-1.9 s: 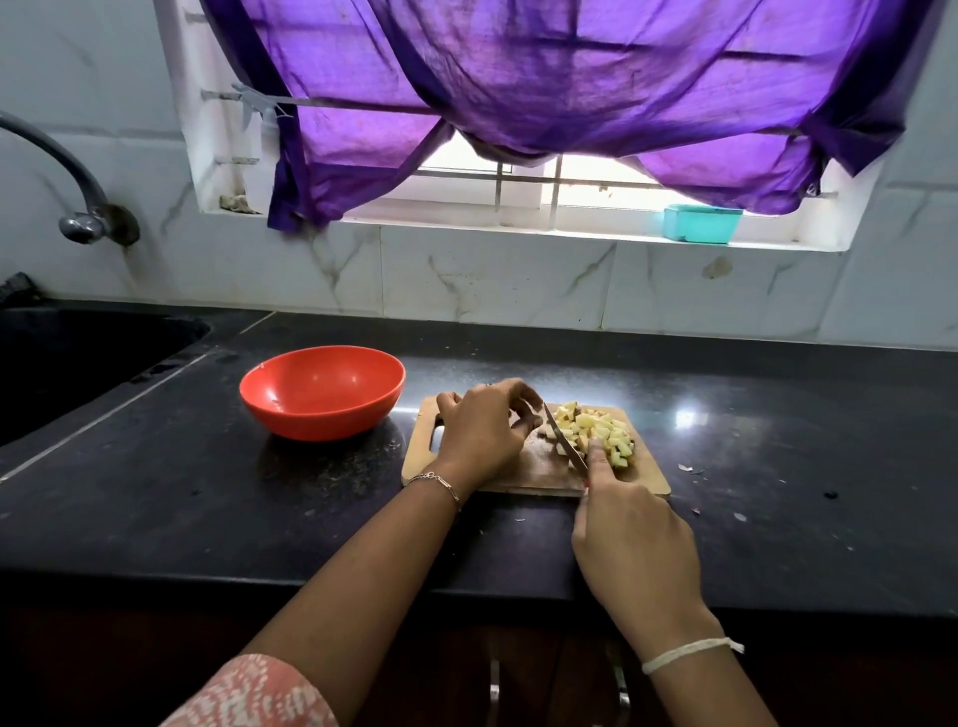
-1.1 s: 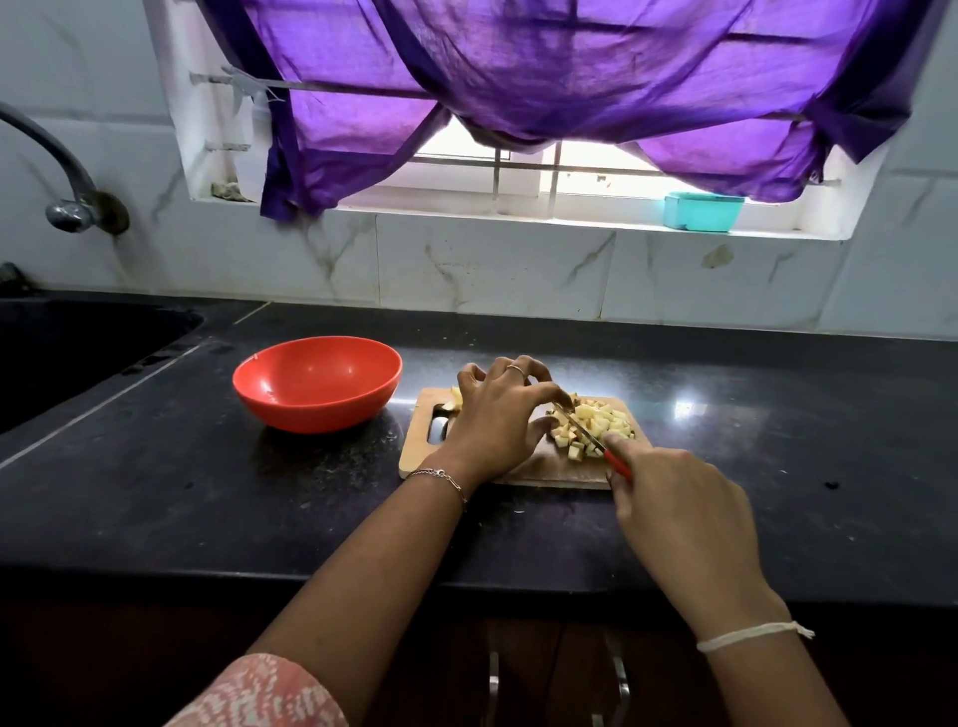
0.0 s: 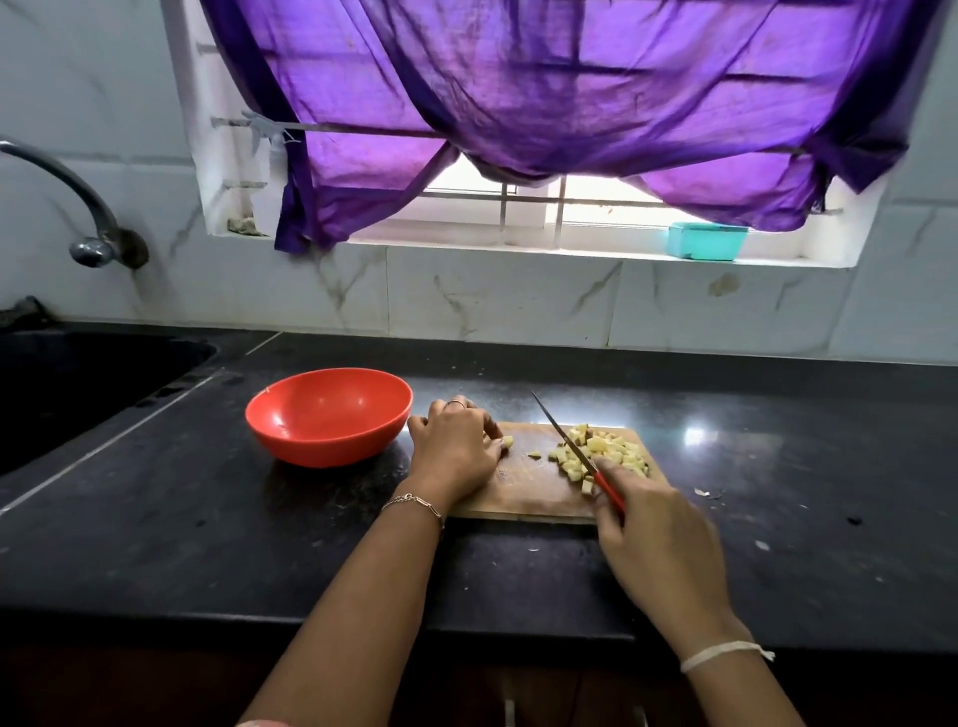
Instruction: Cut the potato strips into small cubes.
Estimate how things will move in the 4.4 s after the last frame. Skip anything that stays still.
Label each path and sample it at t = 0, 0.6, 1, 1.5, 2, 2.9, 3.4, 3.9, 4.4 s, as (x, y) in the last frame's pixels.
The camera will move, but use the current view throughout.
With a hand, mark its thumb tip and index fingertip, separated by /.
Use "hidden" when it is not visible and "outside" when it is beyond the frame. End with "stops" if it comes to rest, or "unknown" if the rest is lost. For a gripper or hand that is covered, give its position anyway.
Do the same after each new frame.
red-handled knife: (587, 463) (566, 476) (557, 481) (545, 482) (541, 481) (529, 480) (529, 483) (520, 479) (513, 491)
potato strip: (503, 442) (526, 459) (524, 461) (525, 462) (523, 467) (516, 466) (510, 471) (507, 471) hidden
left hand: (511, 433)/(499, 433) (538, 450)/(520, 446) (533, 448)/(518, 449) (528, 450)/(518, 449) (527, 465)/(511, 473) (524, 466)/(511, 470) (519, 473)/(506, 472) (509, 466)/(501, 470) (471, 443)/(481, 432)
right hand: (595, 483)/(591, 440) (593, 502)/(565, 441) (581, 506)/(557, 441) (575, 496)/(545, 432) (576, 509)/(544, 441) (564, 510)/(532, 445) (562, 521)/(537, 446) (549, 503)/(521, 436) (542, 508)/(519, 446)

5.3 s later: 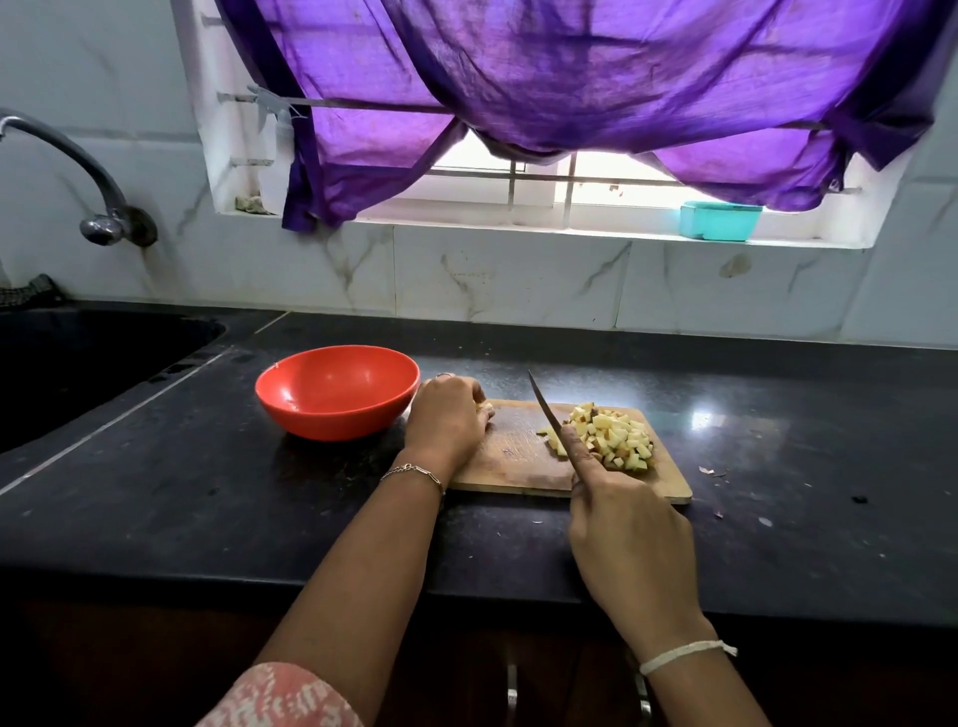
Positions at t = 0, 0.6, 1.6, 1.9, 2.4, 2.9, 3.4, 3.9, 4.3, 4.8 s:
red-handled knife: (566, 444) (563, 452) (546, 453) (530, 446) (532, 455) (529, 447) (526, 460) (522, 460) (561, 461) (575, 457)
potato strip: (488, 409) (536, 445) (526, 443) (524, 444) (516, 445) (510, 446) (505, 446) (511, 447) hidden hidden
left hand: (496, 402)/(484, 396) (528, 447)/(522, 443) (529, 442)/(514, 436) (526, 444)/(514, 438) (515, 444)/(509, 438) (515, 444)/(503, 439) (506, 442)/(502, 435) (515, 441)/(503, 438) (521, 434)/(514, 434) (512, 415)/(525, 407)
right hand: (576, 465)/(567, 398) (586, 472)/(567, 412) (573, 487)/(552, 416) (568, 476)/(536, 416) (565, 495)/(539, 423) (561, 488)/(536, 415) (558, 497)/(534, 422) (554, 484)/(527, 419) (589, 489)/(563, 422) (593, 482)/(574, 422)

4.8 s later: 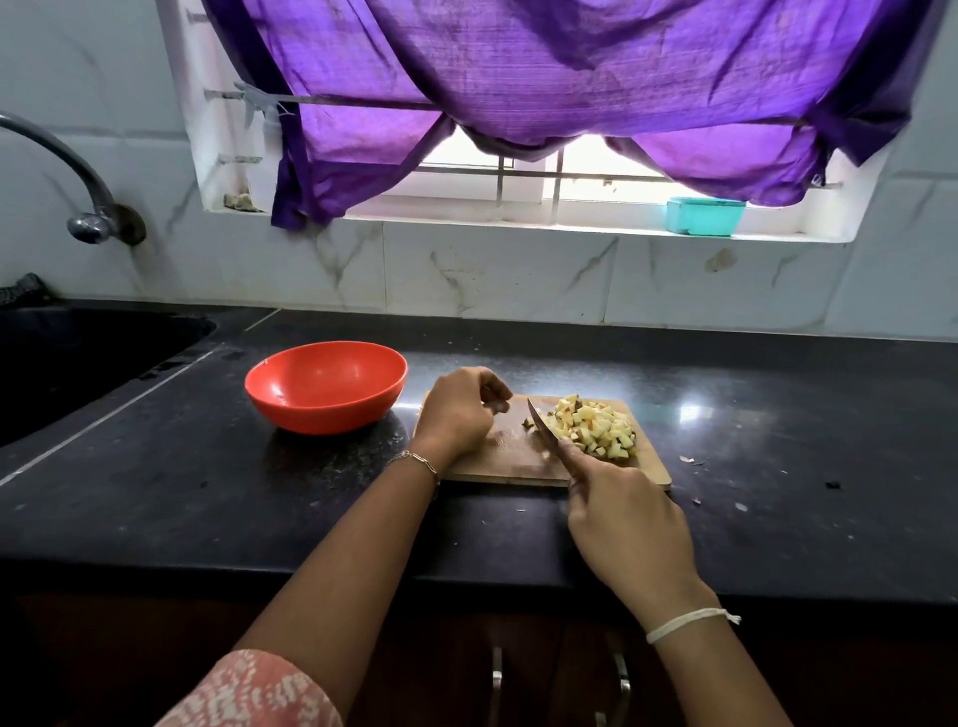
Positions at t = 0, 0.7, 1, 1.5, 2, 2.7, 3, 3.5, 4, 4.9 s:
red-handled knife: (557, 447) (564, 453) (580, 453) (587, 437) (583, 439) (556, 449) (557, 446) (557, 448) (546, 450) (539, 446)
potato strip: hidden hidden hidden hidden hidden (472, 407) (477, 406) (514, 430) stops
left hand: (498, 408)/(511, 400) (520, 409)/(542, 393) (541, 408)/(557, 399) (549, 411)/(573, 387) (538, 402)/(551, 379) (462, 399)/(461, 376) (474, 400)/(472, 397) (513, 417)/(502, 413) (515, 430)/(505, 431) (516, 432)/(503, 432)
right hand: (574, 471)/(557, 413) (570, 461)/(557, 409) (587, 456)/(572, 408) (600, 432)/(582, 388) (592, 436)/(578, 391) (555, 458)/(546, 411) (555, 457)/(549, 409) (561, 458)/(546, 399) (572, 478)/(549, 413) (564, 477)/(541, 405)

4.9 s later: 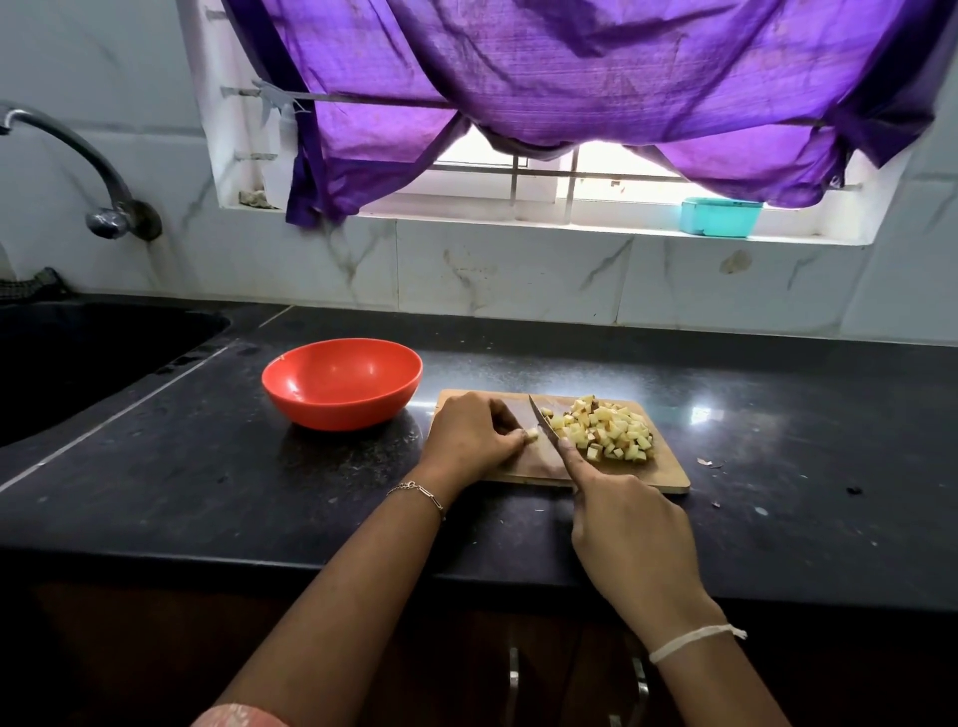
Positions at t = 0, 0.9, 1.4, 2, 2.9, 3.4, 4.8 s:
left hand: (532, 432)/(519, 431) (515, 435)/(512, 435) (526, 429)/(525, 427) (459, 403)/(466, 390) (534, 426)/(534, 407) (534, 426)/(518, 424) (531, 429)/(516, 433)
right hand: (583, 478)/(560, 405) (569, 484)/(543, 415) (593, 477)/(566, 408) (583, 468)/(552, 400) (594, 472)/(578, 401) (589, 480)/(573, 404) (582, 481)/(563, 406)

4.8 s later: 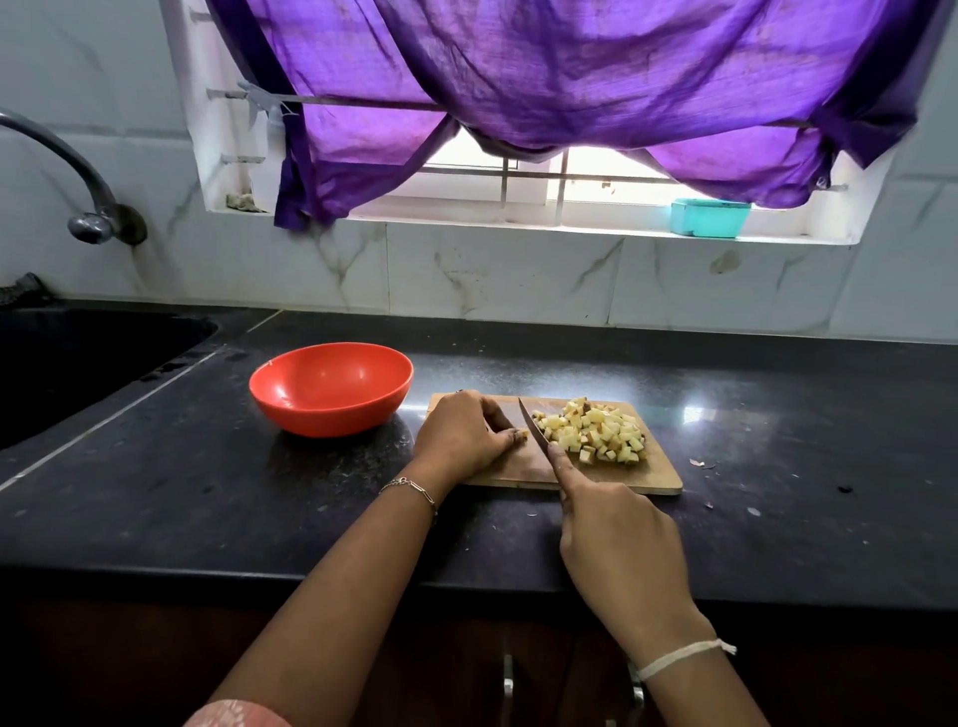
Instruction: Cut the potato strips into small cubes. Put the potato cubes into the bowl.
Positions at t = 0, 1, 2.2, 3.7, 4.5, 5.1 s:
red-handled knife: (546, 448) (532, 454) (527, 454) (616, 454) (717, 452) (711, 460)
left hand: (524, 433)/(508, 436) (512, 433)/(507, 434) (475, 403)/(486, 404) (516, 419)/(528, 369) (532, 424)/(535, 394) (521, 406)/(538, 393)
right hand: (575, 485)/(555, 409) (560, 490)/(539, 415) (550, 477)/(527, 412) (627, 452)/(618, 459) (721, 463)/(715, 451) (577, 444)/(609, 392)

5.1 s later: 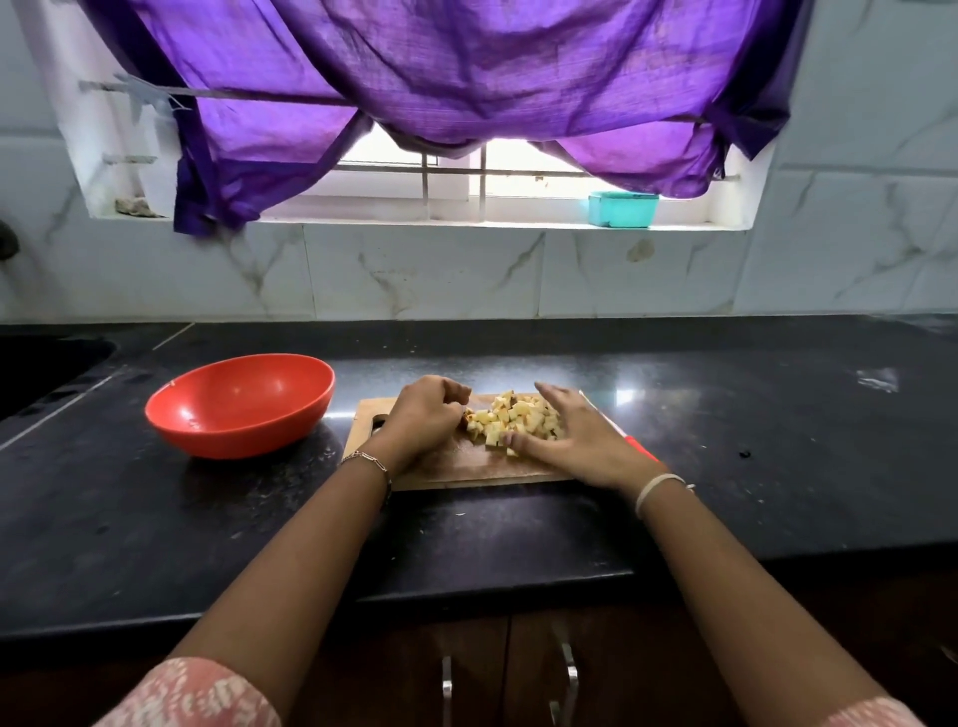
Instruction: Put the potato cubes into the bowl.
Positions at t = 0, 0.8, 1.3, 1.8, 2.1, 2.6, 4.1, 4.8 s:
bunch of potato cubes: (513, 420) (495, 415) (487, 413) (506, 394) (518, 374) (520, 368) (543, 325) (547, 338)
left hand: (449, 405)/(467, 391) (476, 373)/(491, 365) (463, 365)/(488, 365) (469, 363)/(489, 371) (448, 377)/(469, 366) (457, 394)/(472, 374) (448, 386)/(470, 379) (468, 392)/(486, 391)
right hand: (502, 439)/(533, 383) (473, 430)/(478, 398) (479, 407)/(480, 398) (494, 378)/(497, 390) (508, 362)/(505, 384) (516, 357)/(509, 380) (539, 331)/(528, 336) (537, 344)/(529, 344)

